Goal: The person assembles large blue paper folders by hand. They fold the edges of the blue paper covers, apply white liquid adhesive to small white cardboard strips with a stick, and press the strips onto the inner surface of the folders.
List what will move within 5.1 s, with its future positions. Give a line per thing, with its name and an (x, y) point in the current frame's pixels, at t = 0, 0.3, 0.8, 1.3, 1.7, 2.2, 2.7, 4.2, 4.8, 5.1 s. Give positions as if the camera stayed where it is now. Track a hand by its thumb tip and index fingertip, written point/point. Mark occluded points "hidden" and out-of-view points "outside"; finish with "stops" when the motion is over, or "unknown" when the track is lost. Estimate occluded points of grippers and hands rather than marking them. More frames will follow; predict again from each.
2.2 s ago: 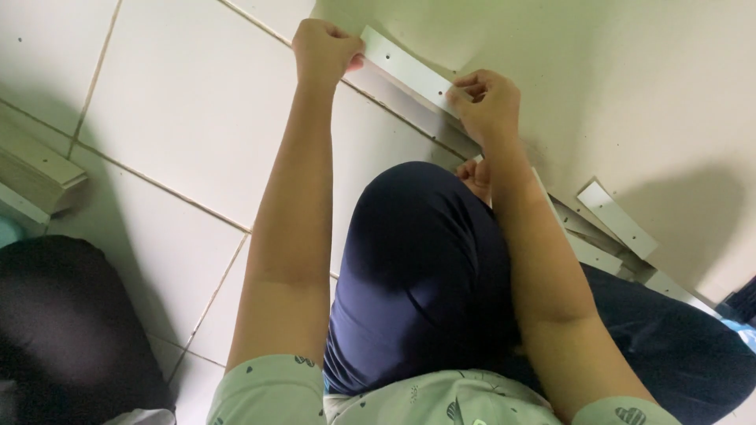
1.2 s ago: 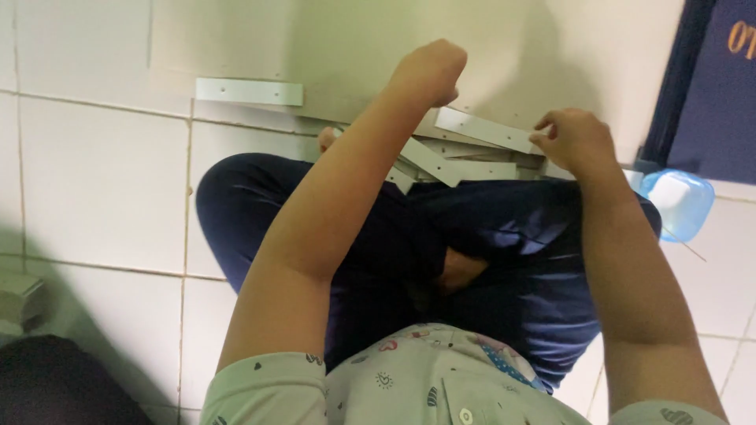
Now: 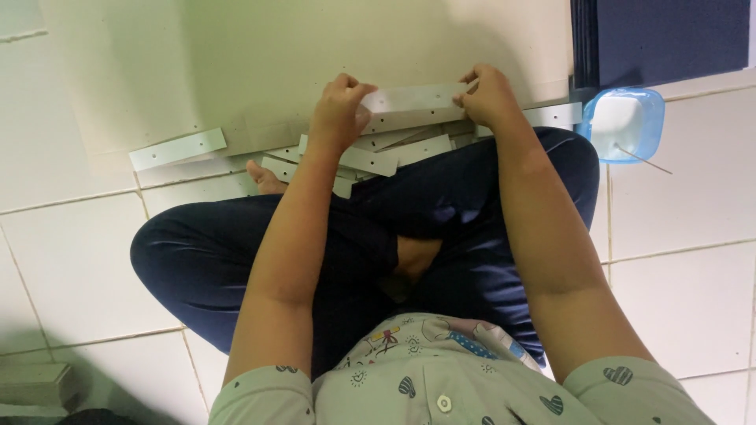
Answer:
white cardboard strip with two holes: (413, 98) (416, 94) (507, 54) (585, 182) (601, 178) (599, 176) (599, 164) (594, 163) (587, 170) (593, 170)
thin glue stick: (644, 161) (644, 161) (644, 161) (644, 161) (629, 162) (645, 135) (631, 113) (644, 164) (619, 171) (639, 169)
left hand: (360, 109)/(373, 90) (365, 110)/(367, 86) (425, 64)/(422, 59) (556, 158)/(551, 126) (564, 185)/(537, 156) (538, 184)/(542, 176) (543, 181)/(543, 155) (542, 180)/(535, 165) (537, 183)/(533, 168) (536, 182)/(536, 167)
right hand: (455, 99)/(462, 85) (462, 93)/(459, 80) (574, 59)/(581, 59) (634, 182)/(647, 183) (644, 183)/(664, 182) (650, 137)/(651, 130) (648, 105)/(644, 106) (692, 161)/(687, 164) (647, 167)/(647, 166) (660, 166)/(661, 169)

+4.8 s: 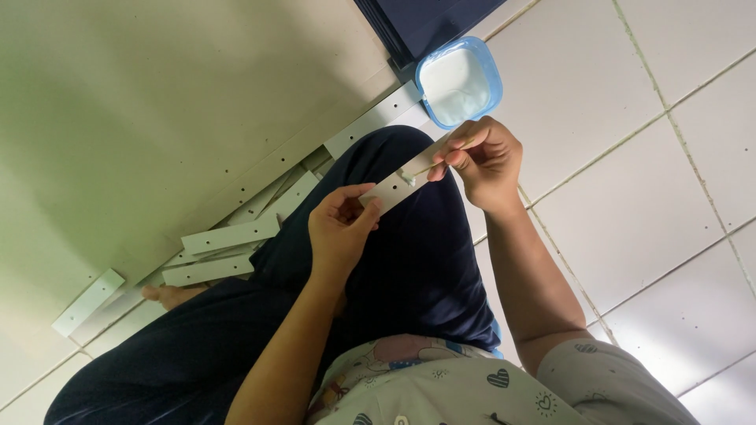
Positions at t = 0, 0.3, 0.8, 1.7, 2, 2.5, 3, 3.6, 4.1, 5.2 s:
thin glue stick: (432, 166) (446, 158) (436, 171) (455, 156) (433, 170) (452, 168) (429, 182) (454, 152) (448, 159) (436, 168)
right hand: (449, 155)/(454, 150) (457, 151)/(465, 149) (436, 159)/(446, 162) (460, 146)/(472, 153) (426, 161)/(444, 167) (447, 161)/(457, 169) (427, 172)/(439, 177) (451, 138)/(456, 151) (441, 149)/(450, 155) (467, 157)/(467, 151)

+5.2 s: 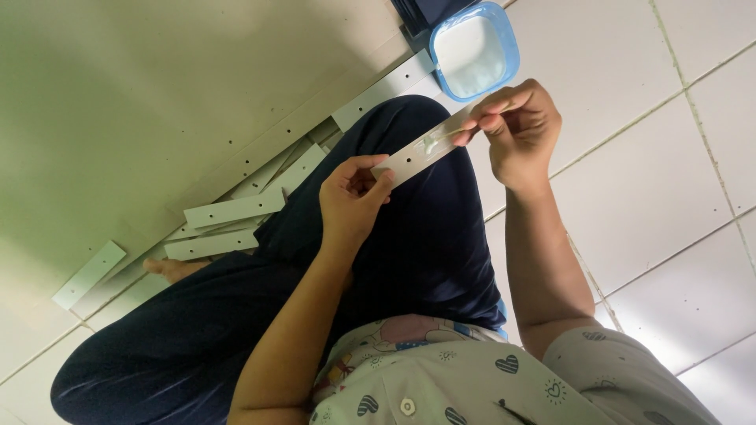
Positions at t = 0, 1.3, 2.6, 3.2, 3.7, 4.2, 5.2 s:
white cardboard strip with two holes: (435, 143) (435, 144) (436, 143) (437, 141) (439, 143) (437, 142) (225, 132)
thin glue stick: (455, 132) (460, 131) (480, 122) (492, 107) (488, 81) (486, 95) (479, 95)
left hand: (392, 174)/(384, 159) (392, 175)/(389, 162) (393, 174)/(390, 159) (391, 173)/(389, 160) (391, 175)/(388, 161) (389, 175)/(382, 159) (172, 176)/(178, 178)
right hand: (488, 119)/(488, 114) (492, 108)/(496, 115) (500, 104)/(503, 113) (524, 79)/(530, 95) (501, 72)/(506, 79) (494, 106)/(499, 97) (278, 86)/(279, 80)

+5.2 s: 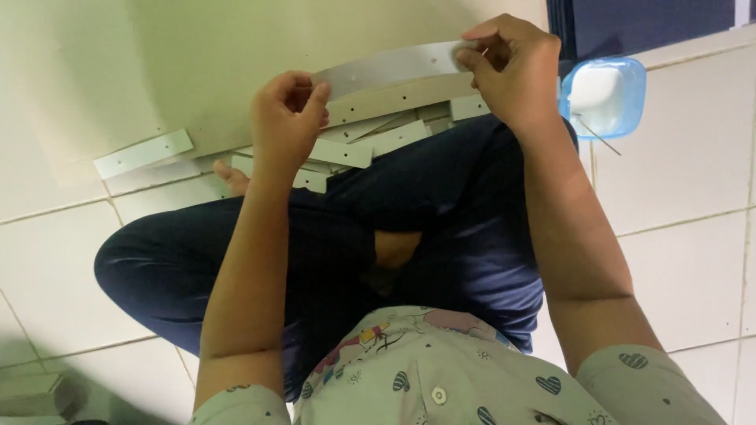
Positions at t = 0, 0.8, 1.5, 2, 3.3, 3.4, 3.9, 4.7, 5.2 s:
white cardboard strip with two holes: (393, 66) (386, 102) (384, 101) (384, 100) (389, 103) (388, 101) (386, 97) (387, 97) (382, 102)
left hand: (325, 85)/(323, 90) (342, 116)/(335, 107) (350, 148)/(343, 147) (336, 157)/(353, 121) (367, 130)/(361, 140) (362, 130)/(357, 131) (355, 116)/(351, 120) (351, 110)/(344, 119) (345, 107)/(347, 118)
right hand: (460, 46)/(468, 41) (428, 101)/(428, 79) (423, 102)/(426, 82) (422, 102)/(426, 80) (426, 105)/(431, 82) (426, 105)/(430, 81) (425, 100)/(428, 78) (422, 93)/(431, 110) (428, 94)/(426, 105)

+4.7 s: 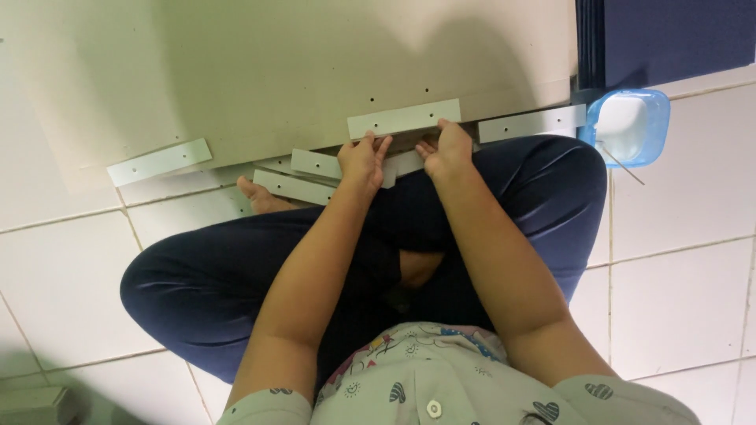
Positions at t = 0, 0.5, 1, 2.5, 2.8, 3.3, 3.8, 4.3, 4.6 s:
left hand: (369, 131)/(359, 138) (364, 129)/(363, 139) (364, 127)/(363, 136) (362, 127)/(359, 135) (363, 127)/(360, 135) (364, 127)/(360, 134) (370, 119)/(362, 129) stops
right hand: (441, 118)/(447, 132) (446, 118)/(442, 128) (450, 113)/(442, 121) (447, 109)/(444, 117) (447, 109)/(444, 118) (447, 109)/(444, 118) (400, 105)/(414, 117) (394, 104)/(408, 112) (402, 107)/(414, 116)

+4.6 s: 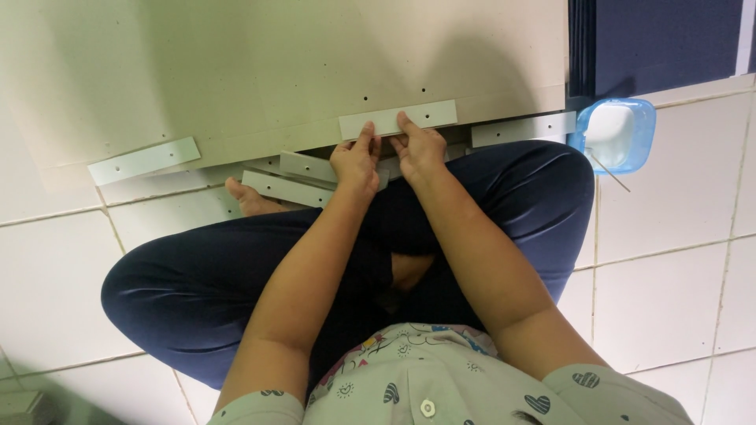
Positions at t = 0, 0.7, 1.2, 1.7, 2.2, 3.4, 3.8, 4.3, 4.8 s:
left hand: (371, 120)/(361, 135) (371, 118)/(360, 135) (370, 119)/(360, 135) (370, 118)/(360, 134) (373, 116)/(365, 132) (353, 120)/(361, 134) (348, 125)/(355, 138) (365, 132)/(366, 130) (134, 90)/(135, 78)
right hand: (398, 108)/(410, 116) (399, 107)/(411, 117) (408, 106)/(415, 116) (421, 102)/(420, 113) (419, 97)/(413, 105) (432, 98)/(435, 110) (429, 106)/(433, 115) (449, 119)/(453, 116) (284, 47)/(279, 42)

